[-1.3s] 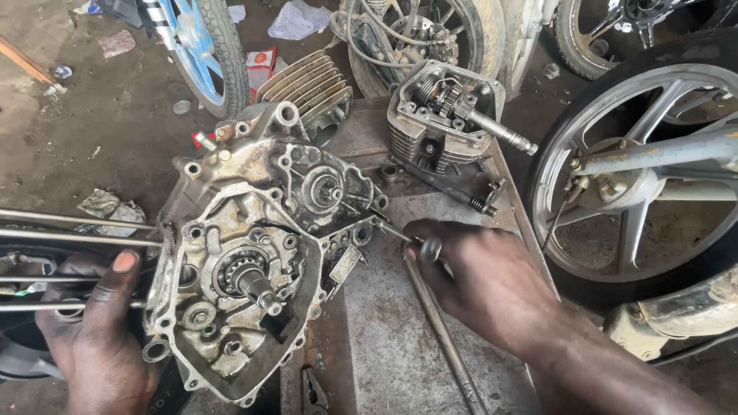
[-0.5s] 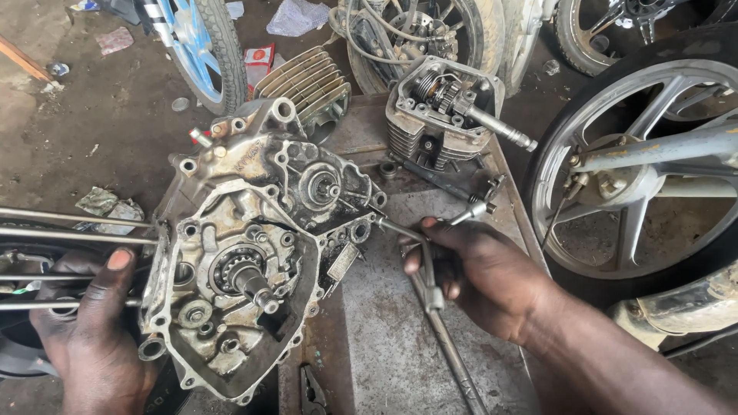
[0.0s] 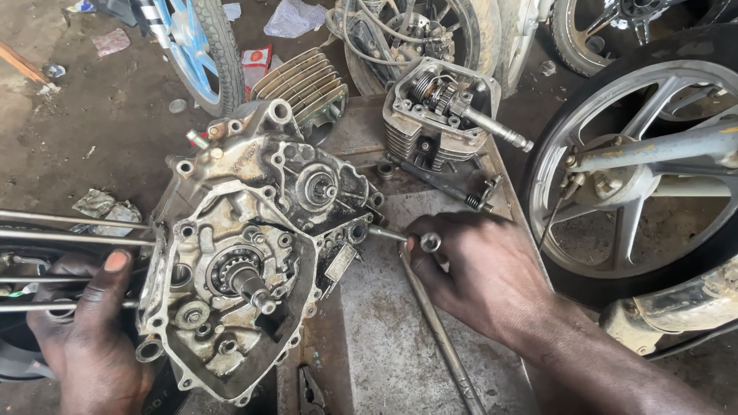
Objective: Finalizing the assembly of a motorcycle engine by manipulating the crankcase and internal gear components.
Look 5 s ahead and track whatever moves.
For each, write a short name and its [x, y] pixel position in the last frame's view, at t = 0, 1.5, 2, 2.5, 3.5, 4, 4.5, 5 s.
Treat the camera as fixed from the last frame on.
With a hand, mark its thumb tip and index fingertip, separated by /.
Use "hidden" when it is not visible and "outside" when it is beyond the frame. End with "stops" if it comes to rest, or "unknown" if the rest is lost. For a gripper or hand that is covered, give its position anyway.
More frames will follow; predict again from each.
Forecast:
Y-shaped socket wrench: [424, 243] [391, 244] [406, 245] [431, 231] [412, 234] [424, 230] [420, 232] [429, 238]
left hand: [118, 258]/[97, 280] [121, 259]/[97, 278] [122, 258]/[99, 279] [115, 256]/[75, 260] [120, 258]/[104, 282] [121, 257]/[102, 266] [117, 257]/[90, 264] [121, 258]/[102, 278]
right hand: [425, 246]/[410, 246] [382, 229]/[383, 229] [395, 241]/[395, 250] [422, 204]/[416, 225] [417, 222]/[405, 229] [411, 234]/[415, 267] [419, 220]/[403, 233] [411, 227]/[427, 272]

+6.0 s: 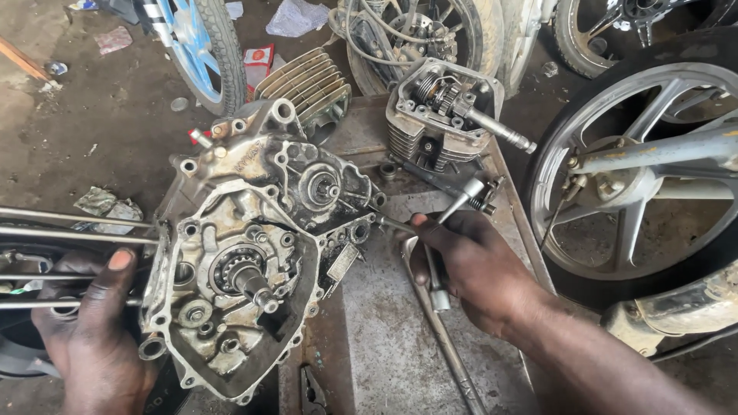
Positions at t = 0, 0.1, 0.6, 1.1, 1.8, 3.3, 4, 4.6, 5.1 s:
Y-shaped socket wrench: [427, 236] [428, 235] [427, 236] [426, 232] [419, 246] [413, 245] [396, 236] stops
right hand: [418, 221]/[407, 250] [424, 218]/[408, 239] [420, 218]/[406, 230] [409, 239]/[421, 279] [403, 256]/[403, 266] [381, 238]/[379, 212] [383, 229]/[369, 207] [387, 229]/[375, 213] [380, 221]/[388, 230]

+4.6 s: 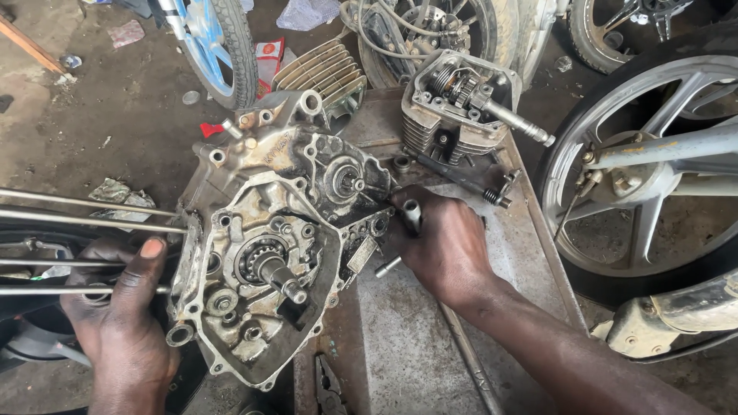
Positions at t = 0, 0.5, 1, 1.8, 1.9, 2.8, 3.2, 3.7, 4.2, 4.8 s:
left hand: [155, 244]/[136, 269] [152, 244]/[135, 264] [154, 244]/[138, 266] [152, 245]/[120, 259] [154, 245]/[124, 261] [157, 248]/[141, 270] stops
right hand: [403, 222]/[391, 206] [397, 215]/[405, 224] [393, 225]/[390, 211] [394, 216]/[401, 232] [401, 220]/[392, 215] [401, 224]/[406, 232] [400, 225]/[403, 228] [407, 226]/[400, 218] [400, 221]/[394, 212] [402, 221]/[400, 222]

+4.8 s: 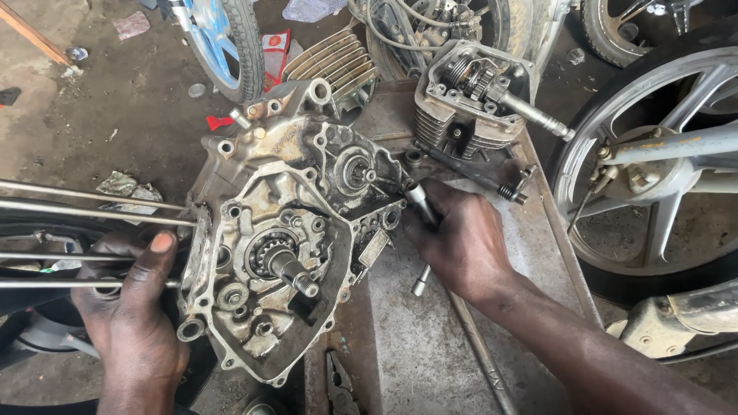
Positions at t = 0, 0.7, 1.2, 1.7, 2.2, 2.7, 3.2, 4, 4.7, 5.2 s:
Y-shaped socket wrench: [432, 224] [438, 222] [434, 221] [430, 224] [432, 225] [432, 223] [439, 221] [434, 222] [461, 219] [527, 225]
right hand: [413, 215]/[411, 217] [412, 223]/[403, 205] [410, 223]/[402, 199] [411, 214]/[398, 205] [415, 216]/[405, 199] [411, 217]/[399, 202] [408, 221]/[401, 207] [414, 219]/[398, 202] [424, 227]/[424, 210] [505, 234]/[494, 223]

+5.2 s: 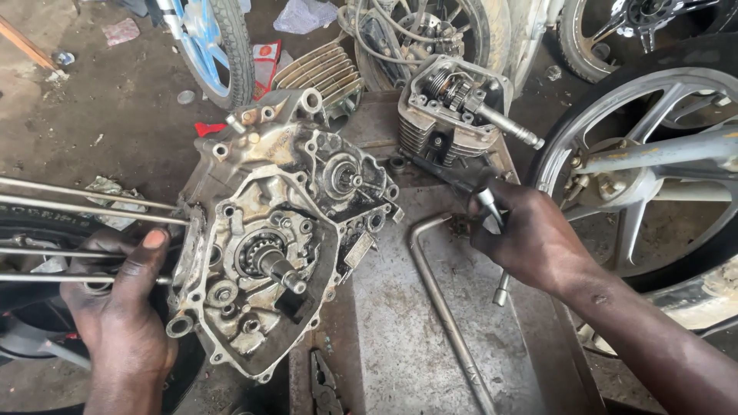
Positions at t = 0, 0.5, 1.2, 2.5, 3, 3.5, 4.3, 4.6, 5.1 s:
engine crankcase with long studs: [280, 232] [275, 234] [274, 233] [282, 231] [292, 237] [299, 237] [280, 233] stops
Y-shaped socket wrench: [499, 227] [500, 222] [497, 288] [517, 279] stops
L-shaped socket wrench: [444, 314] [444, 314] [444, 314] [451, 299] [469, 285] [459, 287] [426, 274] [441, 258] [412, 265]
left hand: [156, 235]/[133, 256] [151, 238]/[101, 246] [150, 238]/[136, 254] [44, 252]/[136, 220] [174, 252]/[197, 209] [213, 264]/[204, 208] [212, 284]/[191, 213] [224, 279]/[221, 225] [220, 275]/[226, 227]
right hand: [481, 236]/[471, 226] [473, 211]/[455, 178] [451, 267]/[455, 263] [437, 272]/[438, 290] [458, 221]/[422, 221] [437, 241]/[437, 243] [418, 246]/[392, 234] [434, 234]/[452, 188] [395, 264]/[392, 219]

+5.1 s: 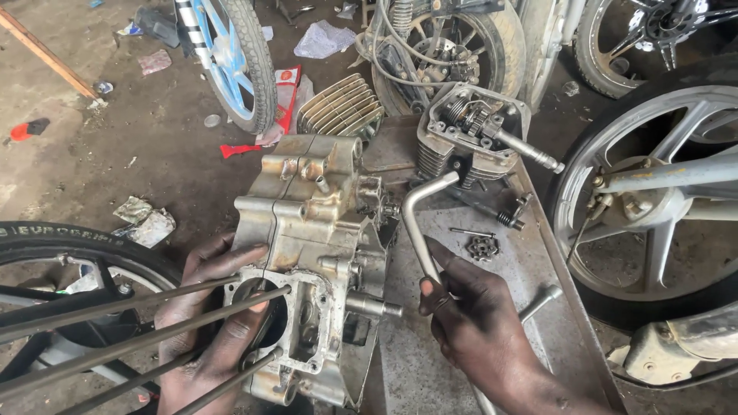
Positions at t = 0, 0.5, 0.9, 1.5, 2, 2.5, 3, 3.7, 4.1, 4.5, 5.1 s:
engine crankcase with long studs: [311, 261] [313, 262] [312, 262] [312, 261] [329, 263] [353, 266] [365, 253] [353, 257] [354, 254] [350, 257] [355, 266]
L-shaped socket wrench: [438, 288] [443, 284] [449, 278] [451, 286] [460, 303] [474, 305] [464, 288] [505, 288] [540, 284] [543, 287] [549, 236]
left hand: [258, 299]/[263, 252] [260, 297]/[265, 253] [260, 295]/[263, 254] [256, 292]/[265, 256] [280, 292]/[300, 291] [283, 337]/[320, 329] [357, 325]/[351, 327] [403, 369]/[428, 310] [409, 357]/[444, 287] [423, 327]/[449, 280] [261, 214]/[225, 187]
right hand: [421, 286]/[416, 241] [422, 278]/[414, 230] [430, 277]/[425, 227] [438, 267]/[428, 238] [444, 255]/[459, 235] [451, 273]/[454, 219] [469, 246]/[437, 210] [480, 248]/[477, 219] [501, 244]/[493, 203] [590, 407]/[479, 270] [600, 311]/[556, 290]

